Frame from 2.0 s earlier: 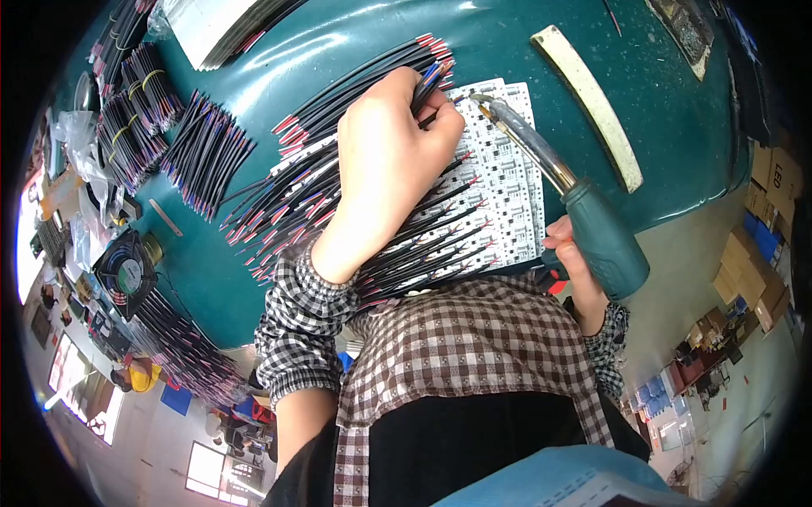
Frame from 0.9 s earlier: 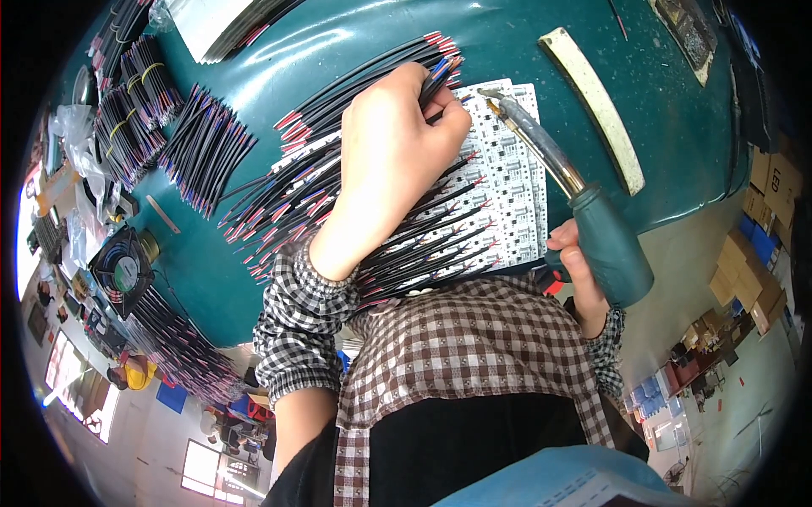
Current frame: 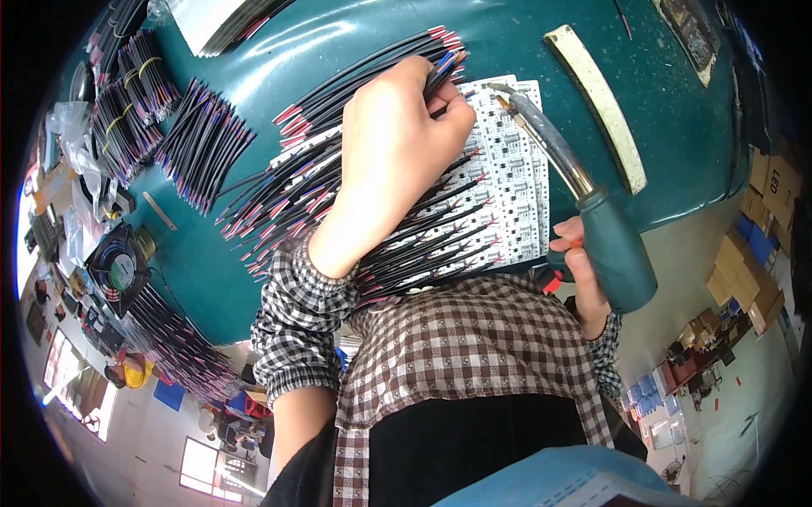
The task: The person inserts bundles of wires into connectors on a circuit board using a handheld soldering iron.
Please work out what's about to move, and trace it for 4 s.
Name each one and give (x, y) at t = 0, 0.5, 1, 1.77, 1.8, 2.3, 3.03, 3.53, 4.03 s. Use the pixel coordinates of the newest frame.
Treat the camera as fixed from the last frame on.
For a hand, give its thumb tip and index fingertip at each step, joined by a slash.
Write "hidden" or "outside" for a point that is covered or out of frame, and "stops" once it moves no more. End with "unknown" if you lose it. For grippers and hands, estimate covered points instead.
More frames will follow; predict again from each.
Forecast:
green-handled soldering gun: (595, 210) (595, 205) (584, 200) (591, 211) (591, 211) (620, 217) (583, 221) (578, 219) (570, 221)
handful of black wires: (436, 79) (437, 81) (436, 75) (437, 73) (437, 73) (197, 132) (444, 100) stops
left hand: (453, 97)/(433, 102) (452, 93)/(432, 97) (453, 92)/(432, 96) (453, 91)/(433, 95) (454, 92)/(432, 96) (274, 113)/(302, 80) (457, 115)/(435, 118) stops
right hand: (544, 252)/(579, 198) (549, 250)/(582, 196) (540, 241)/(573, 189) (542, 253)/(567, 204) (542, 253)/(570, 202) (591, 252)/(586, 210) (541, 260)/(574, 210) (538, 258)/(568, 209) (532, 260)/(557, 225)

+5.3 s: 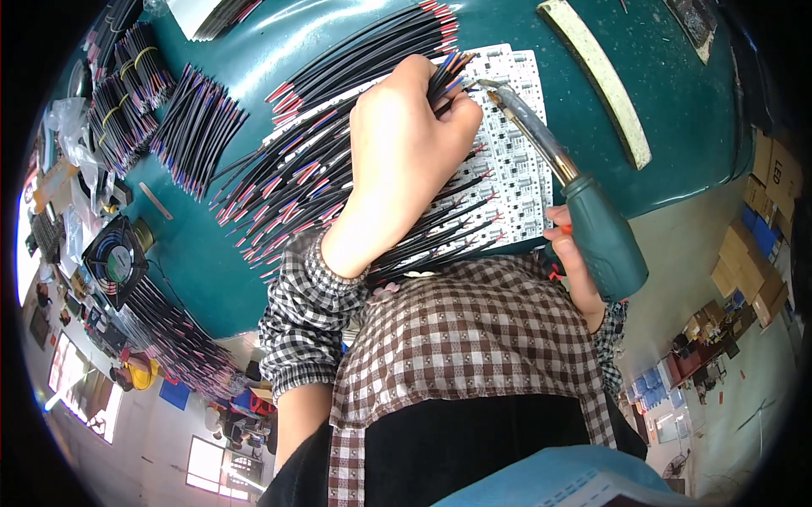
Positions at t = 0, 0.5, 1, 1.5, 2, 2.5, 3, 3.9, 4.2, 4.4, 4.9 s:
green-handled soldering gun: (584, 198) (585, 201) (607, 207) (611, 221) (597, 224) (583, 216) (578, 216) (591, 217) (588, 213) stops
handful of black wires: (441, 80) (446, 73) (411, 72) (437, 107) (443, 101) (444, 100) (446, 100) (455, 106) (450, 95) stops
left hand: (457, 96)/(434, 97) (459, 90)/(436, 96) (423, 81)/(417, 80) (455, 120)/(438, 109) (460, 117)/(443, 116) (462, 118)/(445, 117) (462, 117)/(443, 116) (471, 116)/(448, 109) (469, 108)/(445, 106) stops
right hand: (540, 241)/(569, 192) (539, 245)/(569, 197) (556, 249)/(592, 189) (560, 257)/(600, 198) (557, 263)/(580, 214) (540, 258)/(573, 204) (538, 257)/(565, 212) (542, 256)/(578, 202) (542, 254)/(578, 200) stops

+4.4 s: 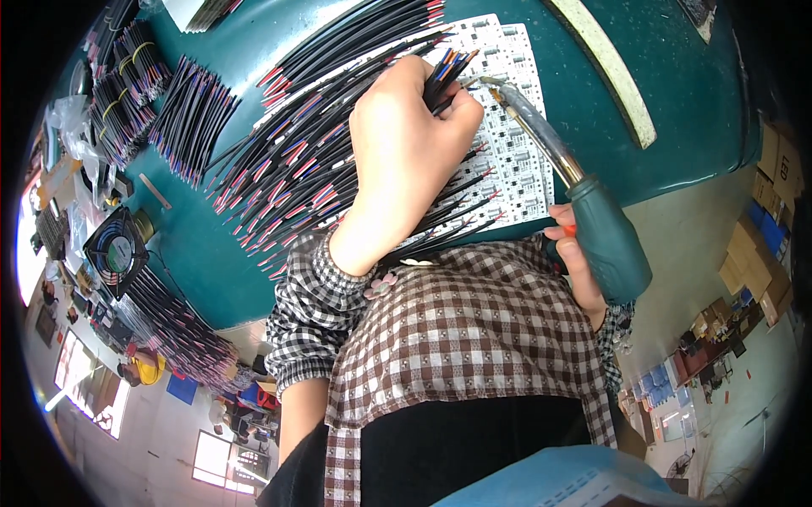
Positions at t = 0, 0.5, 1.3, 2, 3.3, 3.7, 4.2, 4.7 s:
green-handled soldering gun: (587, 199) (584, 196) (596, 202) (603, 187) (591, 205) (589, 208) (596, 214) (600, 209)
handful of black wires: (441, 80) (444, 83) (445, 79) (407, 81) (454, 91) (457, 91) (460, 88) (462, 97)
left hand: (459, 93)/(434, 92) (455, 91)/(431, 96) (456, 89)/(431, 91) (432, 97)/(421, 92) (470, 106)/(446, 106) (473, 106)/(449, 107) (474, 105)/(450, 109) (479, 110)/(451, 105)
right hand: (542, 240)/(575, 187) (539, 238)/(571, 189) (548, 244)/(580, 191) (564, 233)/(581, 178) (549, 246)/(582, 194) (548, 247)/(574, 202) (552, 251)/(585, 201) (556, 251)/(589, 198)

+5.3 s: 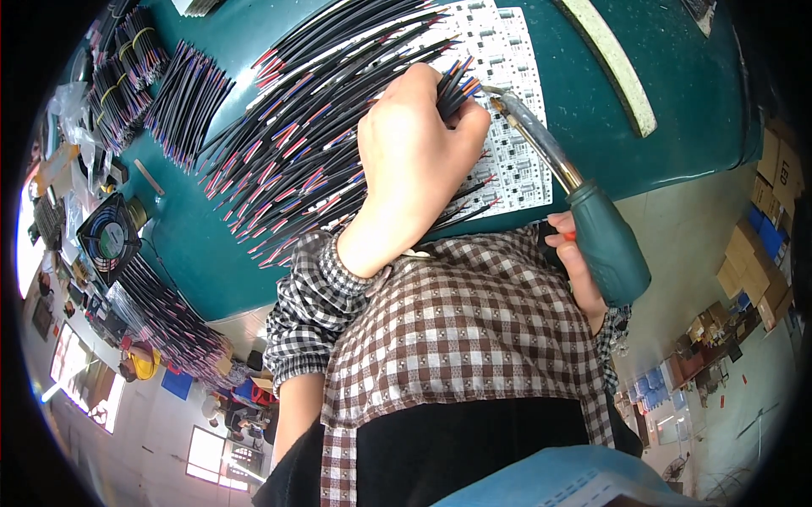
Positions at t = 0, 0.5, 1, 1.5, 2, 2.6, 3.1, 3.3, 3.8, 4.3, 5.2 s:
green-handled soldering gun: (586, 203) (583, 205) (598, 209) (590, 180) (583, 198) (567, 189) (574, 202) (583, 207) (586, 205) (561, 180) (582, 196)
handful of black wires: (452, 93) (456, 89) (442, 95) (393, 95) (417, 83) (409, 80) (425, 86) (432, 89) (445, 104) (420, 88) (439, 92)
left hand: (467, 107)/(438, 100) (467, 104)/(438, 106) (457, 102)/(428, 92) (414, 104)/(405, 90) (432, 95)/(414, 94) (425, 94)/(408, 97) unknown
right hand: (541, 246)/(577, 192) (541, 248)/(565, 208) (550, 245)/(581, 193) (542, 228)/(563, 173) (557, 239)/(554, 205) (522, 232)/(554, 180) (535, 243)/(553, 208) (537, 243)/(570, 192) (536, 242)/(572, 188) (516, 223)/(550, 170) (536, 236)/(569, 185)

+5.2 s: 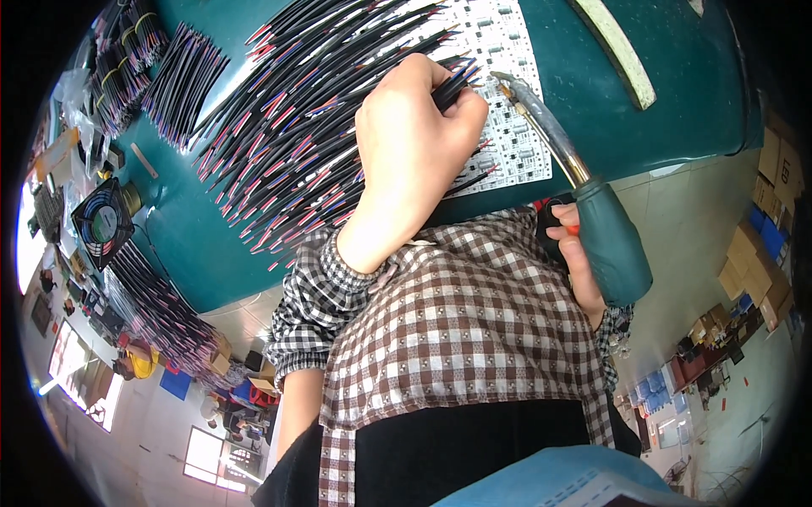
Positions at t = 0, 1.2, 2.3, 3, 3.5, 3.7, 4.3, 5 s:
green-handled soldering gun: (593, 199) (574, 186) (574, 193) (578, 184) (575, 187) (578, 188) (558, 179) (599, 186)
handful of black wires: (449, 89) (418, 75) (434, 80) (421, 80) (431, 80) (437, 78) (423, 71) (404, 70)
left hand: (467, 96)/(441, 88) (434, 89)/(415, 83) (451, 98)/(430, 91) (438, 88)/(418, 87) (450, 91)/(426, 90) (456, 89)/(430, 88) (444, 86)/(421, 84) (421, 76)/(419, 68)
right hand: (545, 239)/(580, 188) (526, 230)/(562, 177) (531, 239)/(556, 194) (541, 230)/(552, 190) (541, 229)/(552, 190) (530, 232)/(566, 178) (520, 225)/(537, 196) (571, 232)/(560, 193)

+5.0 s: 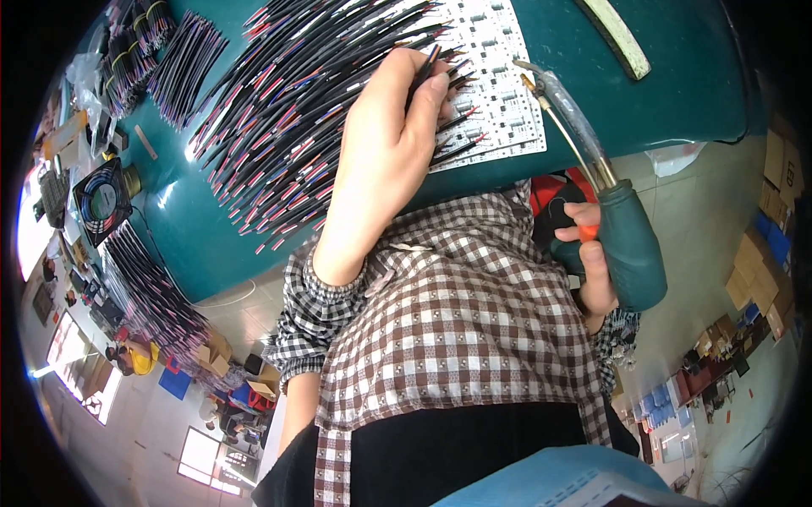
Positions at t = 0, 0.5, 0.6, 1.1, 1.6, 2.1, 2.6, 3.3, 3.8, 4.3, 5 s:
green-handled soldering gun: (617, 200) (598, 205) (594, 207) (587, 209) (578, 204) (593, 207) (599, 208) (584, 197) (581, 200) (593, 199) (616, 202)
handful of black wires: (422, 76) (432, 80) (432, 82) (441, 84) (442, 83) (442, 82) (458, 87) (447, 79) (449, 77) (433, 76) (429, 75)
left hand: (440, 83)/(438, 74) (450, 98)/(432, 99) (449, 99)/(429, 102) (455, 101)/(440, 104) unknown
right hand: (588, 247)/(577, 207) (547, 249)/(581, 196) (543, 253)/(575, 201) (538, 251)/(574, 198) (534, 248)/(555, 215) (543, 251)/(570, 202) (548, 253)/(585, 197) (538, 240)/(566, 193) (537, 244)/(560, 205) (543, 246)/(573, 197) (583, 243)/(585, 187)

